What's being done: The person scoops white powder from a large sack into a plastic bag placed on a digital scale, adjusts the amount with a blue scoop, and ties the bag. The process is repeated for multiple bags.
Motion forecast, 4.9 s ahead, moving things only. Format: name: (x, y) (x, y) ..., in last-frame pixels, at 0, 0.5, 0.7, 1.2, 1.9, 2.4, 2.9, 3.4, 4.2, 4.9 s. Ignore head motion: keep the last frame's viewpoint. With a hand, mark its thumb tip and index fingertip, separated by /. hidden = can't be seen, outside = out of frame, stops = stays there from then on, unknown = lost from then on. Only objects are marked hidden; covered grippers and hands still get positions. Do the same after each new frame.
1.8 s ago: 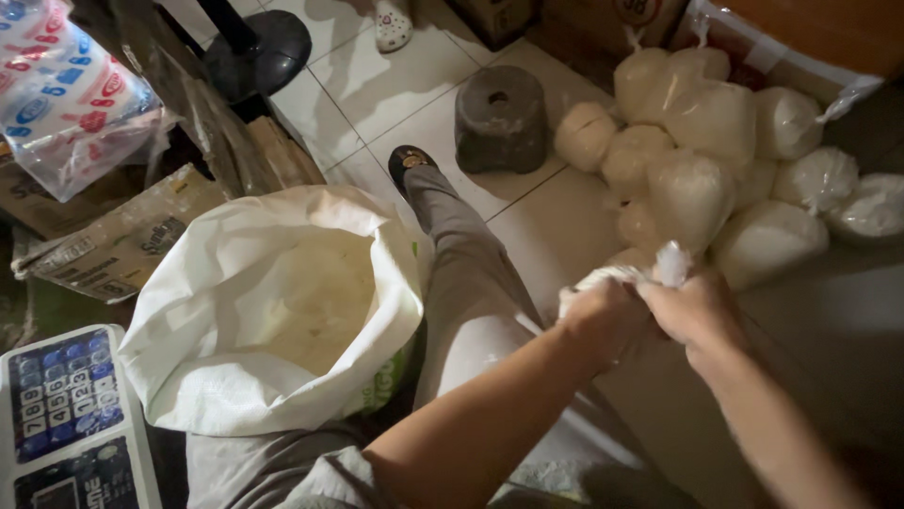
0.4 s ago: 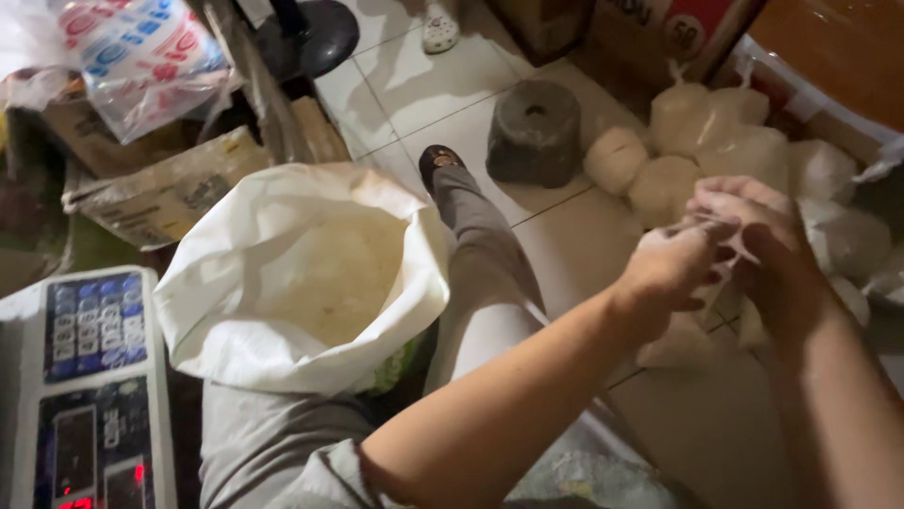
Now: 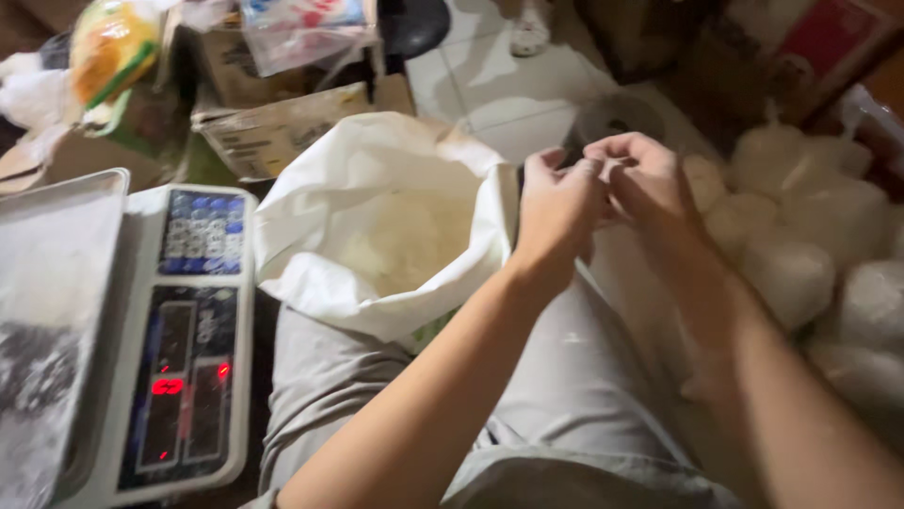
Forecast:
open clear plastic bag: hidden hidden hidden hidden hidden hidden outside outside outside (138, 374)
left hand: (592, 160)/(569, 154) (396, 184)/(393, 172) (351, 212)/(348, 200) (246, 283)/(235, 265) outside outside outside outside outside outside
right hand: (609, 162)/(593, 156) (398, 193)/(392, 189) (358, 220)/(351, 220) (284, 261)/(284, 261) outside outside outside outside outside (150, 261)/(173, 270)

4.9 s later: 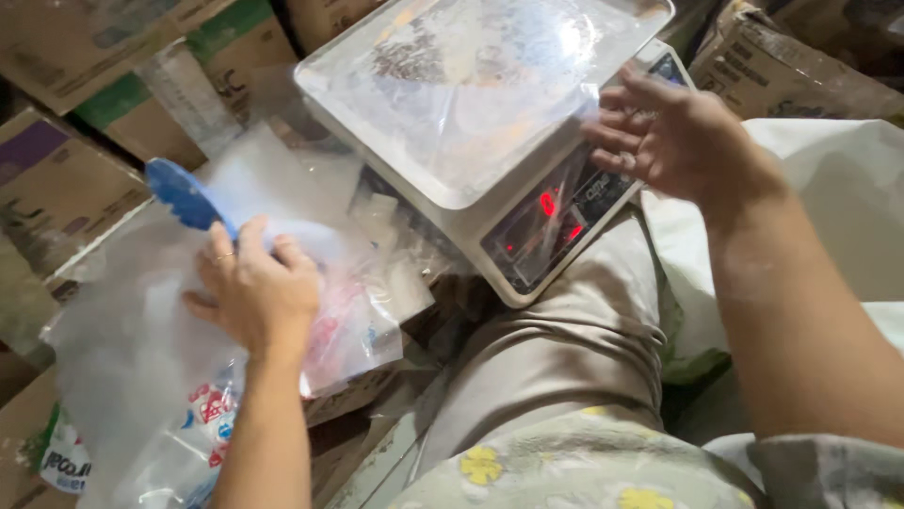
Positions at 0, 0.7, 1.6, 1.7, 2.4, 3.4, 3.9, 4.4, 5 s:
blue plastic ladle scoop: (191, 201) (204, 198) (237, 201) stops
open clear plastic bag: (501, 141) (535, 158) (604, 168) (590, 180) (611, 216) (714, 151) (563, 43) (559, 35) (556, 25)
left hand: (287, 241)/(263, 221) (290, 224)/(244, 211) (578, 111)/(579, 122) (522, 99)/(530, 105) (630, 229)/(622, 247) (652, 89)/(608, 99) (489, 1)/(492, 29) (484, 13)/(473, 41) (469, 14)/(466, 35)
right hand: (631, 79)/(606, 97) (597, 174)/(594, 186) (634, 160)/(644, 180) (651, 147)/(675, 178) (691, 170)/(642, 176) (859, 94)/(838, 122) (616, 157)/(614, 136) (607, 147)/(621, 132) (552, 165)/(606, 136)

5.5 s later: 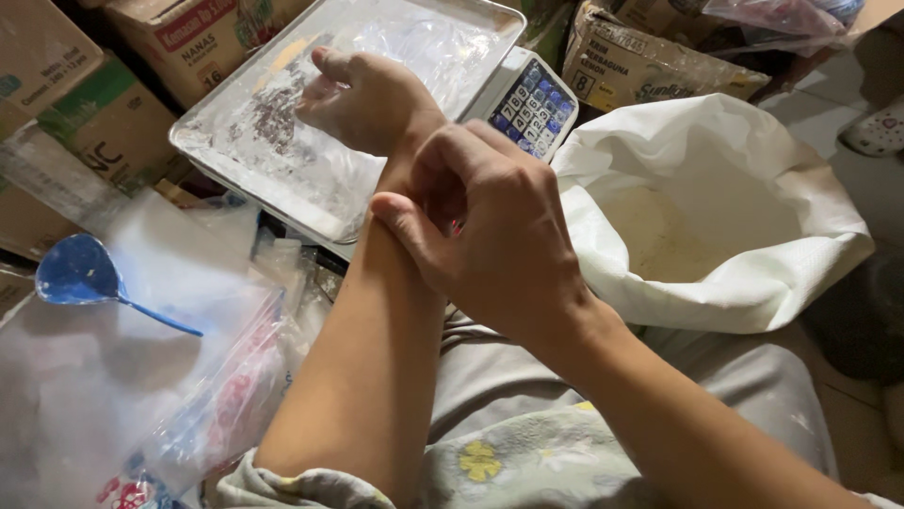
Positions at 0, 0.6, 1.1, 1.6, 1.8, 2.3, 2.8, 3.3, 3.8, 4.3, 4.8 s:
open clear plastic bag: (410, 54) (436, 51) (651, 61) (639, 174) (590, 170) (577, 174) (577, 170) (596, 156) (601, 152) (607, 159) (650, 146)
left hand: (312, 56)/(325, 76) (355, 53)/(358, 83) (607, 95)/(559, 74) (594, 192)/(618, 161) (576, 199)/(581, 170) (568, 174)/(559, 160) (571, 179)/(583, 174) (565, 166)/(575, 160) (566, 168)/(576, 164) (572, 177)/(577, 158) (597, 160)/(617, 116)
right hand: (384, 206)/(428, 187) (428, 204)/(461, 217) (651, 107)/(628, 97) (653, 206)/(654, 142) (612, 188)/(601, 154) (576, 156)/(565, 137) (584, 55)/(564, 84) (494, 108)/(538, 109) (471, 108)/(506, 81) (560, 106)/(552, 140) (667, 151)/(714, 122)

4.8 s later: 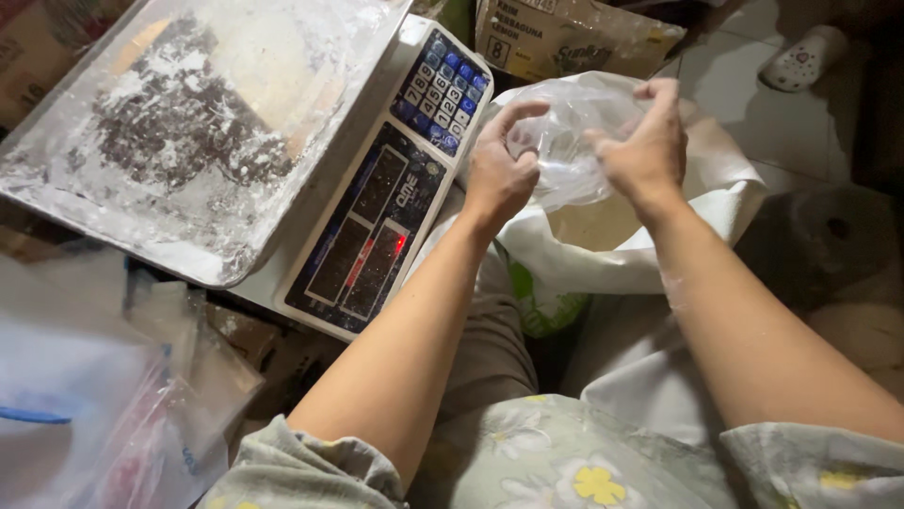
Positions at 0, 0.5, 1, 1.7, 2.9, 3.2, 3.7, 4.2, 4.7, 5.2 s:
open clear plastic bag: (576, 134) (583, 145) (615, 138) (596, 141) (526, 89) (548, 82) (531, 85) (531, 100) (541, 105) (543, 109)
left hand: (522, 156)/(538, 106) (531, 129)/(521, 111) (552, 79)/(545, 93) (534, 120)/(580, 112) (448, 85)/(446, 43) (463, 85)/(462, 18) (450, 100)/(445, 46) (449, 104)/(446, 54) (460, 108)/(462, 65) (466, 105)/(470, 65)
right hand: (595, 136)/(638, 102) (642, 133)/(640, 117) (719, 114)/(685, 93) (626, 166)/(648, 86) (556, 279)/(552, 281) (550, 233)/(559, 230) (555, 234)/(586, 227) (580, 225)/(636, 211) (578, 239)/(613, 194) (568, 253)/(589, 202)

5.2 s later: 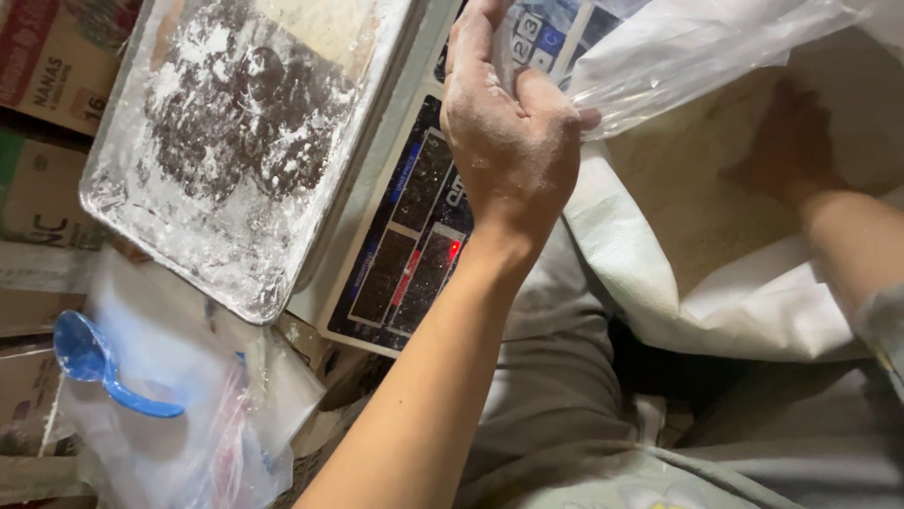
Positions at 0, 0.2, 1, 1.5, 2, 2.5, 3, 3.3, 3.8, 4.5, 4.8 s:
open clear plastic bag: (678, 59) (685, 57) (676, 67) (683, 54) (680, 61) (726, 75) (673, 14) (656, 72) outside (746, 178) (681, 203)
translucent white flour scoop: hidden hidden (722, 165) (712, 200) (700, 242) (759, 198) (901, 150) outside outside outside (810, 54)
left hand: (521, 80)/outside (525, 89)/outside (523, 83)/outside (524, 89)/outside (518, 93)/outside (509, 142)/outside (475, 113)/outside (505, 109)/outside outside (798, 92)/outside (644, 136)/outside
right hand: (728, 175)/(779, 88) (709, 190)/(730, 121) (746, 154)/(760, 113) (684, 221)/(677, 182) (704, 231)/(688, 205) (840, 171)/(824, 175) outside outside outside unknown

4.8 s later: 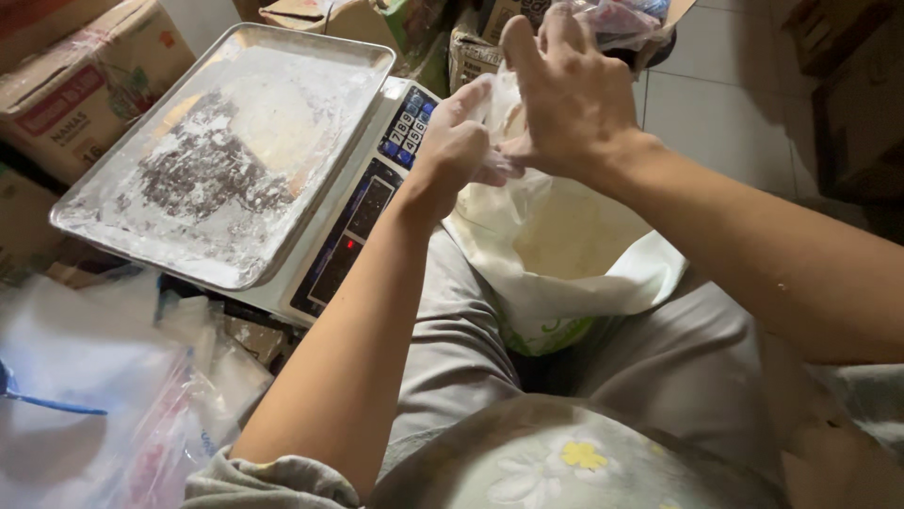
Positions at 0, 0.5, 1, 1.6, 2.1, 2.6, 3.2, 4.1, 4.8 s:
open clear plastic bag: (497, 191) (483, 184) (476, 141) (415, 124) (397, 134) stops
translucent white flour scoop: (508, 106) (470, 102) (552, 8) (532, 196) hidden hidden hidden (536, 283) (537, 282)
left hand: (475, 146)/(482, 83) (439, 151)/(449, 84) (409, 149)/(412, 78) (334, 137)/(336, 73) (314, 143)/(322, 85) (304, 144)/(321, 96) (304, 139)/(322, 94) (309, 142)/(326, 100) (311, 146)/(326, 100)
right hand: (500, 146)/(522, 43) (471, 150)/(462, 46) (561, 9)/outside (528, 215)/(537, 146) (553, 216)/(567, 164) (557, 250)/(578, 198) (557, 257)/(572, 209) (557, 268)/(564, 238) (537, 305)/(534, 296)

